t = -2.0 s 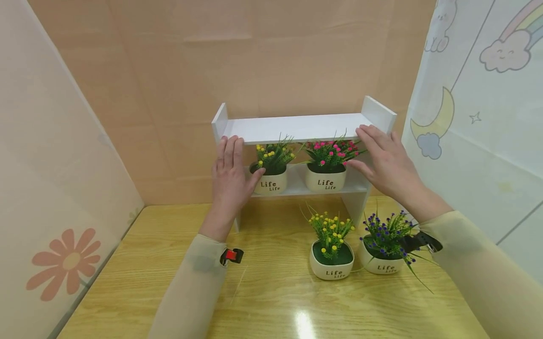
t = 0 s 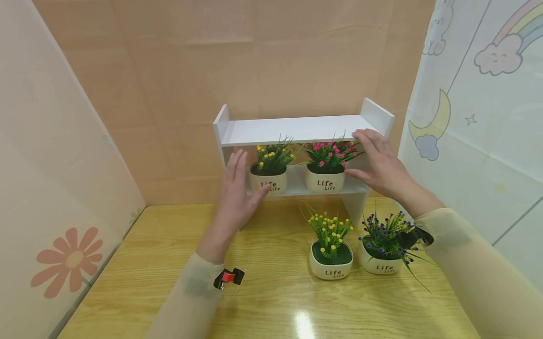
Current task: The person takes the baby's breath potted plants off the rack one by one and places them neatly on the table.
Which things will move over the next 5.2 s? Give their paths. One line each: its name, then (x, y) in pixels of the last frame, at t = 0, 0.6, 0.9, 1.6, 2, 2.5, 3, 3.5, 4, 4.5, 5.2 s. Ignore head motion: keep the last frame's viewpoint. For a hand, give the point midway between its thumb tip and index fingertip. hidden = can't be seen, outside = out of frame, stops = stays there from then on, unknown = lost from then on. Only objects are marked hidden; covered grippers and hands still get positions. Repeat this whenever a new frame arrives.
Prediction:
yellow-flowered plant in cream pot: (271, 170) (271, 170) (271, 170) (271, 170) (271, 171) (270, 170) (270, 170) (271, 172) (270, 176) (267, 184) (271, 202)
left hand: (261, 169) (263, 171) (264, 170) (266, 169) (266, 170) (266, 170) (267, 169) (269, 173) (268, 179) (266, 188) (270, 209)

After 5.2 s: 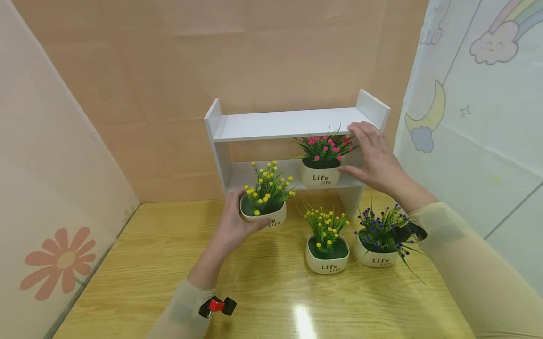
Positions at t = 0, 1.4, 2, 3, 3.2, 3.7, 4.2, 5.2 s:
yellow-flowered plant in cream pot: (265, 200) (281, 240) (282, 244) stops
left hand: (263, 207) (280, 247) (280, 250) (279, 240) (277, 234) (277, 203) (286, 182) (305, 164)

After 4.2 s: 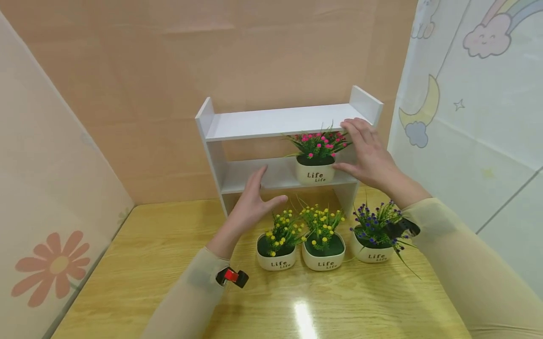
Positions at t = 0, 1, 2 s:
left hand: (280, 180) (299, 162) unknown

